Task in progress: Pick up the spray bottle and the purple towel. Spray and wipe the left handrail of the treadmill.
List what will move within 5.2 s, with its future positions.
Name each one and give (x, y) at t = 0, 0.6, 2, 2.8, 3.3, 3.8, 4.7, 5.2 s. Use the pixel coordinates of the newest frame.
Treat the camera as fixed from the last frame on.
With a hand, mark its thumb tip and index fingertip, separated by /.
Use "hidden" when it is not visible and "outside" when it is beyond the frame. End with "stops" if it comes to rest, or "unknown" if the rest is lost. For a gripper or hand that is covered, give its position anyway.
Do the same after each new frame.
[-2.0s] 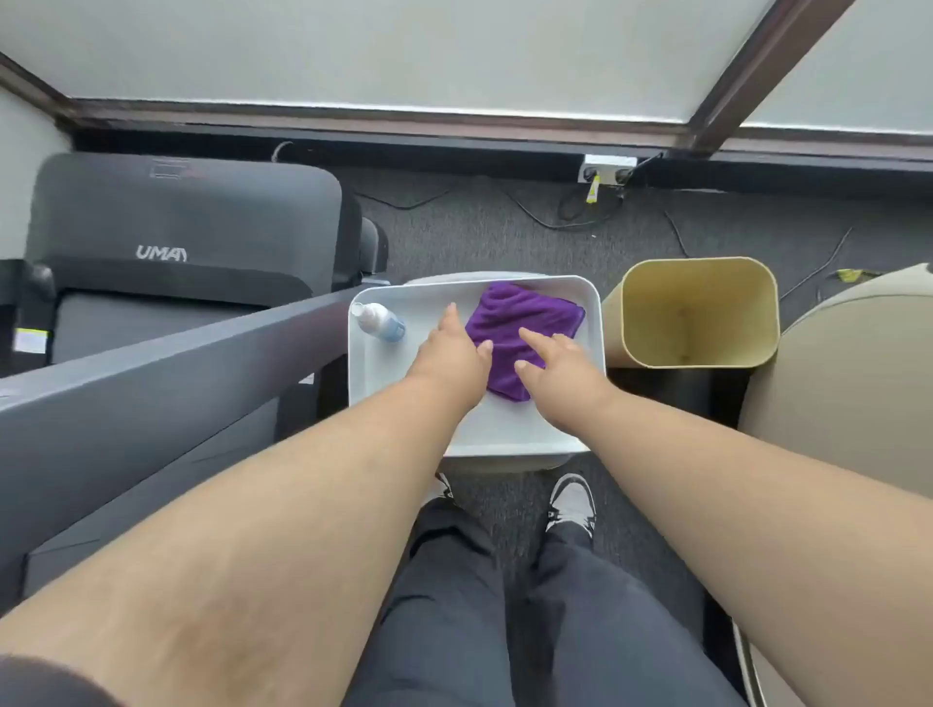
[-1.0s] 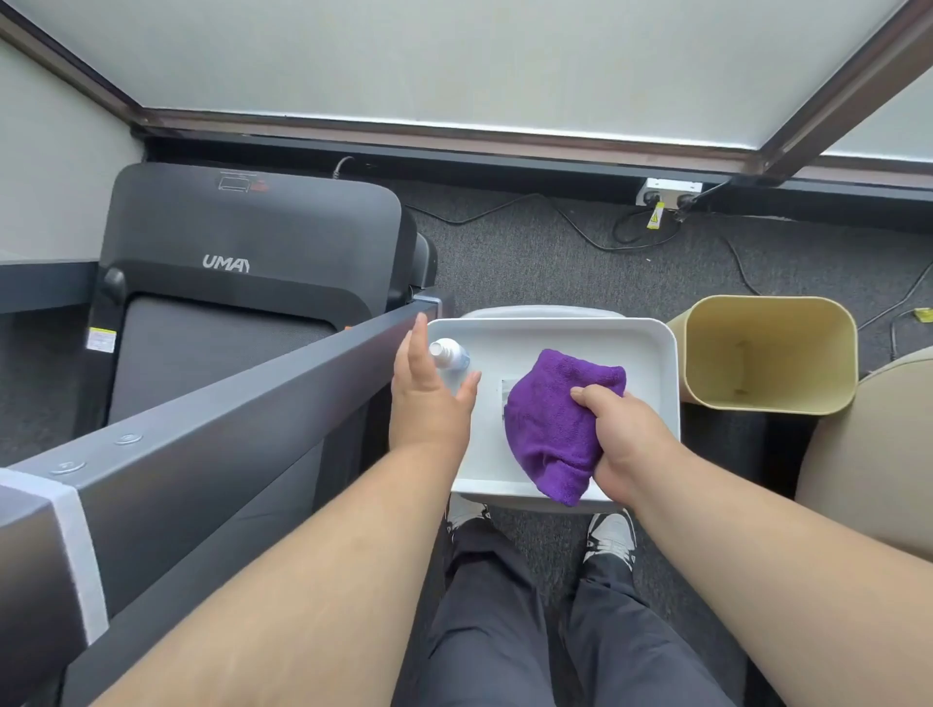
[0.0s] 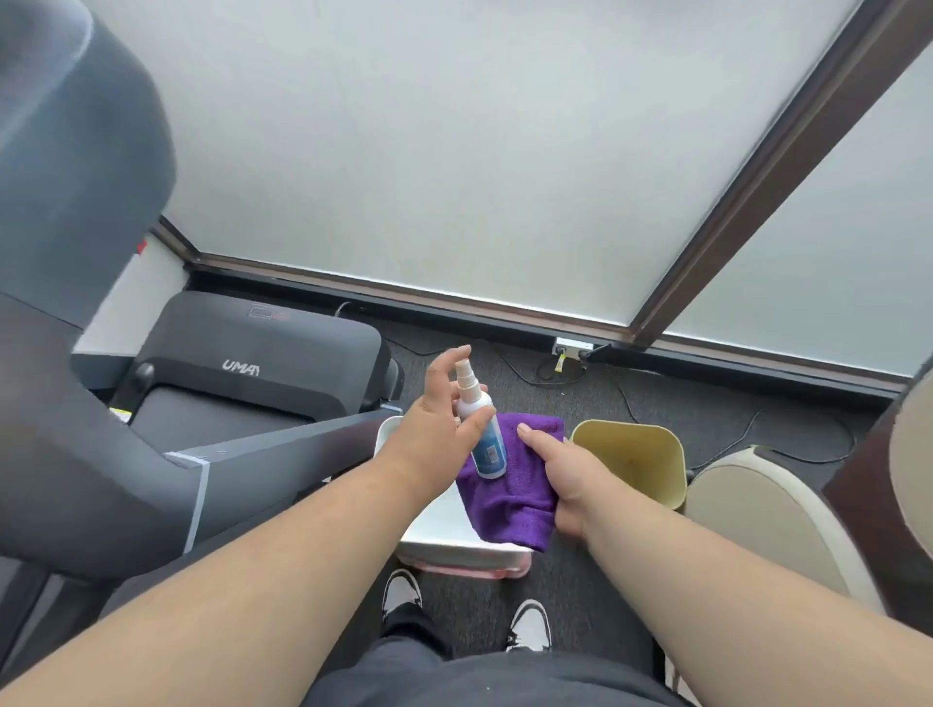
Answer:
small white spray bottle: (480, 423) (295, 477) hidden hidden hidden hidden hidden hidden
purple towel: (513, 484) (406, 572) hidden outside outside outside outside hidden
left hand: (485, 410)/(469, 350) (359, 461)/(250, 400) unknown
right hand: (512, 430)/(509, 435) (358, 510)/(345, 502) unknown

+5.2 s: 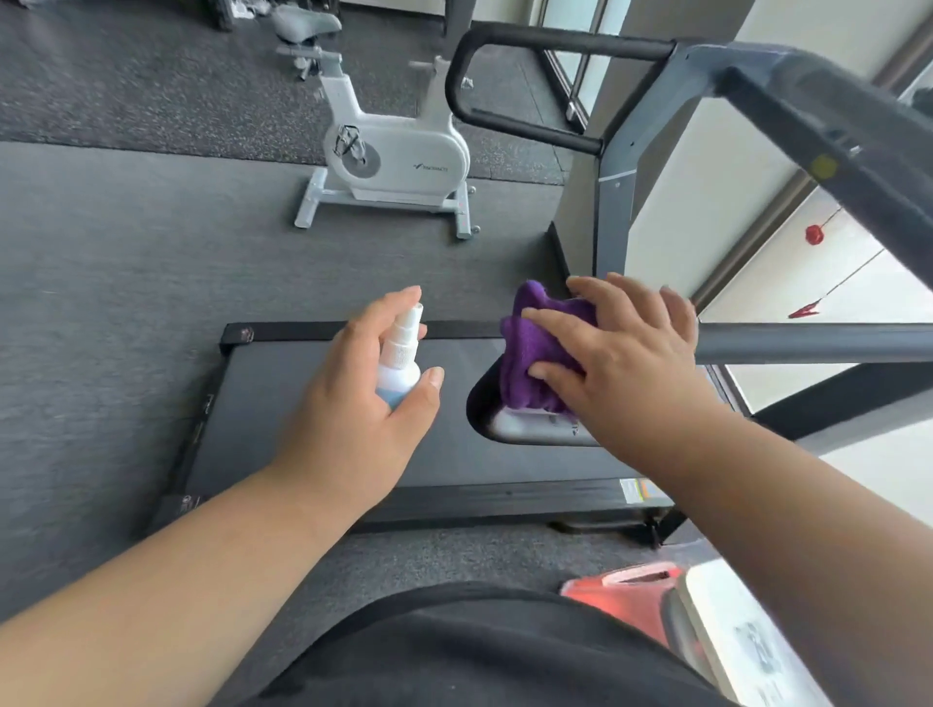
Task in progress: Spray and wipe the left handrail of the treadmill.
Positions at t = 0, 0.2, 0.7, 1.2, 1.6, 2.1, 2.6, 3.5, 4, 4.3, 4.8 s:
small white spray bottle: (398, 373) (393, 388) (393, 404) (431, 383) (500, 376) (628, 397) (796, 412) (899, 453) (757, 455) (597, 474) (510, 438)
purple towel: (550, 353) (546, 351) (534, 356) (573, 342) (631, 342) (690, 338) (894, 342) (902, 341) (731, 336) (615, 334) (605, 325)
left hand: (433, 377)/(418, 302) (429, 392)/(411, 316) (430, 414)/(419, 332) (468, 393)/(456, 312) (538, 388)/(532, 306) (663, 406)/(658, 324) (795, 420)/(850, 350) (894, 458)/outside (760, 451)/(791, 379) (611, 463)/(618, 392) (539, 435)/(528, 354)
right hand: (533, 361)/(535, 315) (506, 375)/(513, 329) (482, 397)/(476, 361) (479, 365)/(497, 357) (629, 310)/(628, 305) (624, 334)/(627, 315) (923, 306)/(889, 319) (851, 381)/(861, 306) (681, 380)/(695, 301) (560, 382)/(565, 303) unknown

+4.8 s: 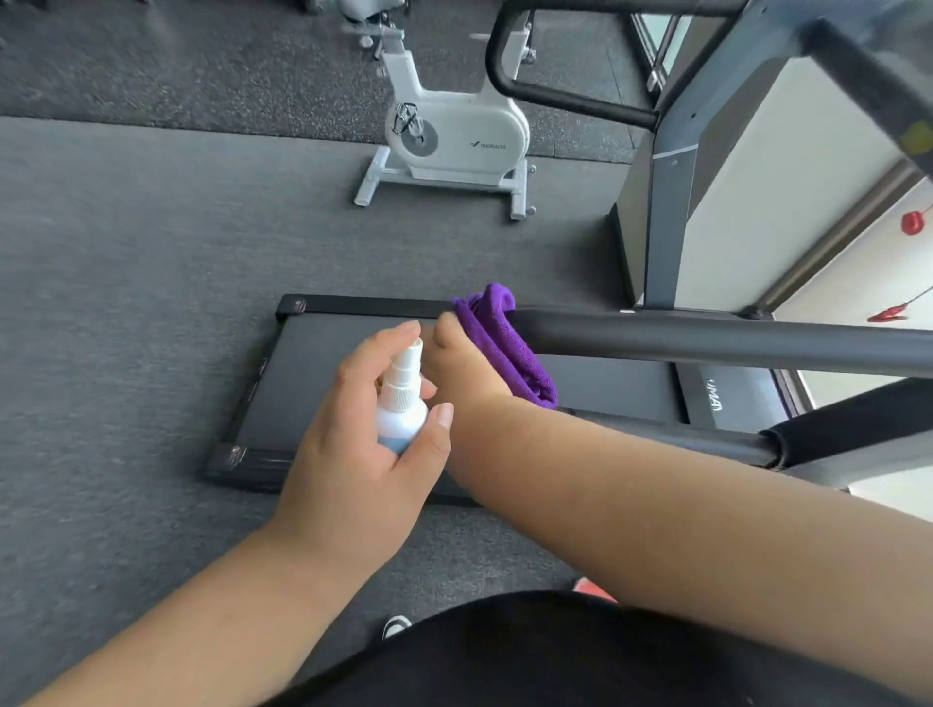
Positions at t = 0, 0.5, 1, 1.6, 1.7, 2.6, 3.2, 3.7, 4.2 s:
small white spray bottle: (401, 414) (480, 371) (724, 397) (909, 404) (903, 394) outside (800, 355) (628, 348) (484, 359)
purple towel: (565, 310) (556, 300) (794, 336) outside outside outside (862, 536) (737, 525) (645, 507)
left hand: (444, 416)/(420, 332) (524, 387)/(520, 288) (753, 408)/(804, 325) (901, 418)/outside (891, 408)/outside (928, 368)/outside (779, 358)/(834, 305) (619, 352)/(650, 291) (495, 365)/(504, 305)

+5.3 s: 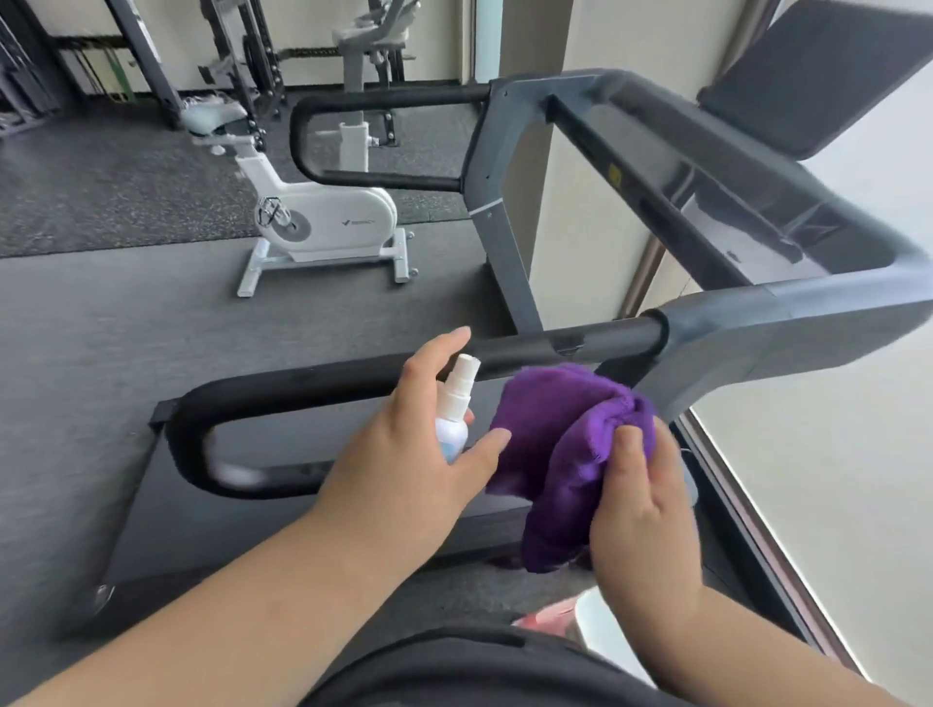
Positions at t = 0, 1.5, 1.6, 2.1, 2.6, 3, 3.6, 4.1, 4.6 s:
small white spray bottle: (450, 427) (451, 464) (472, 465) (423, 479) (480, 469) (459, 469) (309, 466) (40, 540) outside
purple towel: (569, 449) (510, 347) (499, 344) (534, 344) (480, 354) (559, 341) (396, 359) (234, 387) (229, 420)
left hand: (511, 449)/(476, 345) (503, 480)/(470, 383) (523, 485)/(492, 383) (480, 493)/(440, 397) (530, 474)/(513, 392) (502, 476)/(488, 395) (352, 461)/(335, 389) (94, 521)/(67, 445) outside
right hand: (629, 429)/(599, 403) (492, 398)/(463, 323) (468, 396)/(444, 322) (477, 389)/(500, 323) (430, 355)/(476, 349) (527, 310)/(569, 337) (312, 359)/(367, 363) (105, 428)/(160, 411) (154, 485)/(160, 463)

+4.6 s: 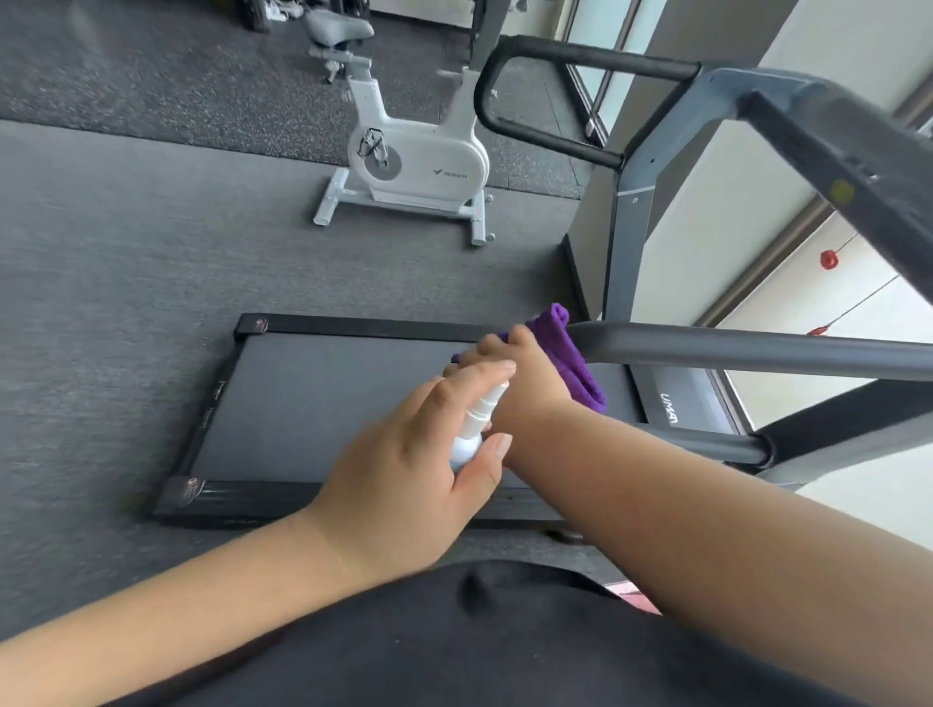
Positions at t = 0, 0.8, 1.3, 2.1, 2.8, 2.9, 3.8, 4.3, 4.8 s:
small white spray bottle: (468, 440) (487, 464) (557, 429) (861, 442) outside outside outside (894, 479) (792, 479)
purple towel: (554, 359) (582, 343) (622, 336) (796, 342) (832, 347) (835, 350) (890, 358) (808, 346) (715, 341)
left hand: (504, 440)/(505, 362) (523, 470)/(529, 392) (591, 441)/(605, 370) (881, 454)/(898, 382) outside outside outside (904, 477)/(907, 410) (794, 470)/(817, 406)
right hand: (470, 405)/(468, 385) (496, 392)/(490, 379) (627, 332)/(642, 297) (765, 372)/(770, 323) (784, 388)/(792, 318) (820, 391)/(820, 315) (890, 408)/(896, 317) (777, 391)/(775, 311) (680, 383)/(682, 298)

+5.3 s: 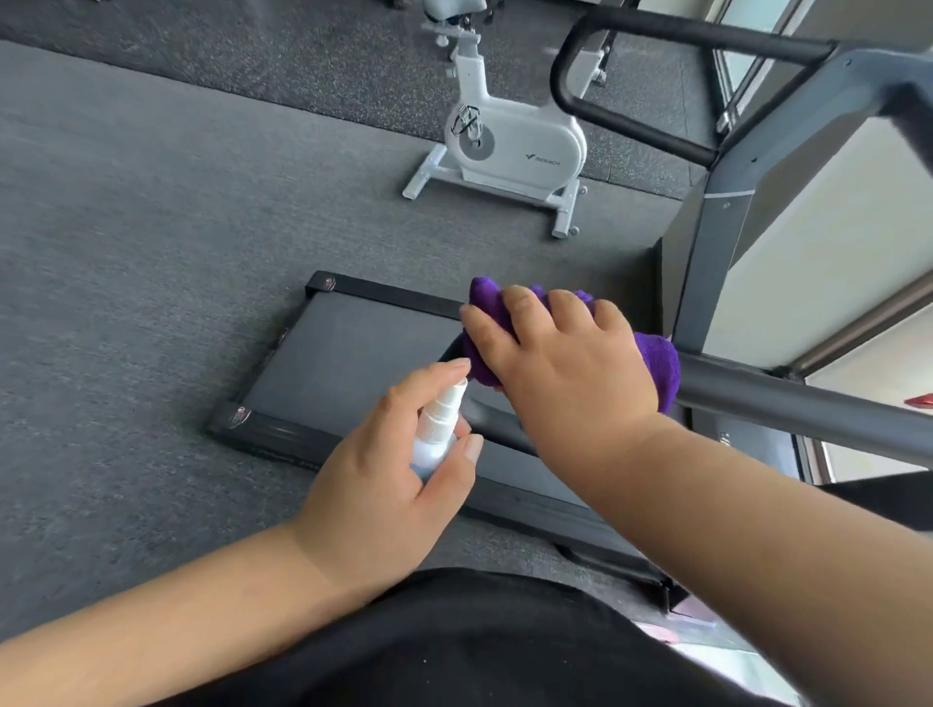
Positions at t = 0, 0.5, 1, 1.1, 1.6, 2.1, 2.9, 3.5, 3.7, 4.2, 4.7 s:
small white spray bottle: (432, 448) (309, 411) (305, 387) (314, 396) (307, 392) (284, 370) (451, 472) (635, 507) (649, 511) (695, 524) (635, 522)
purple towel: (569, 343) (485, 362) (498, 472) (503, 447) (453, 443) (445, 364) (560, 526) (791, 491) (692, 488) (678, 485) (596, 455)
left hand: (473, 443)/(468, 368) (350, 413)/(355, 336) (342, 400)/(345, 332) (350, 408)/(356, 341) (342, 404)/(349, 337) (320, 379)/(326, 312) (475, 509)/(517, 448) (653, 533)/(693, 478) (669, 534)/(699, 472) (711, 539)/(749, 479) (650, 534)/(681, 474)
right hand: (541, 392)/(489, 304) (418, 416)/(413, 407) (530, 451)/(550, 417) (552, 423)/(568, 397) (451, 442)/(481, 388) (416, 400)/(405, 344) (596, 511)/(600, 483) (824, 478)/(806, 455) (699, 495)/(692, 457) (671, 533)/(676, 445) (574, 492)/(586, 416)

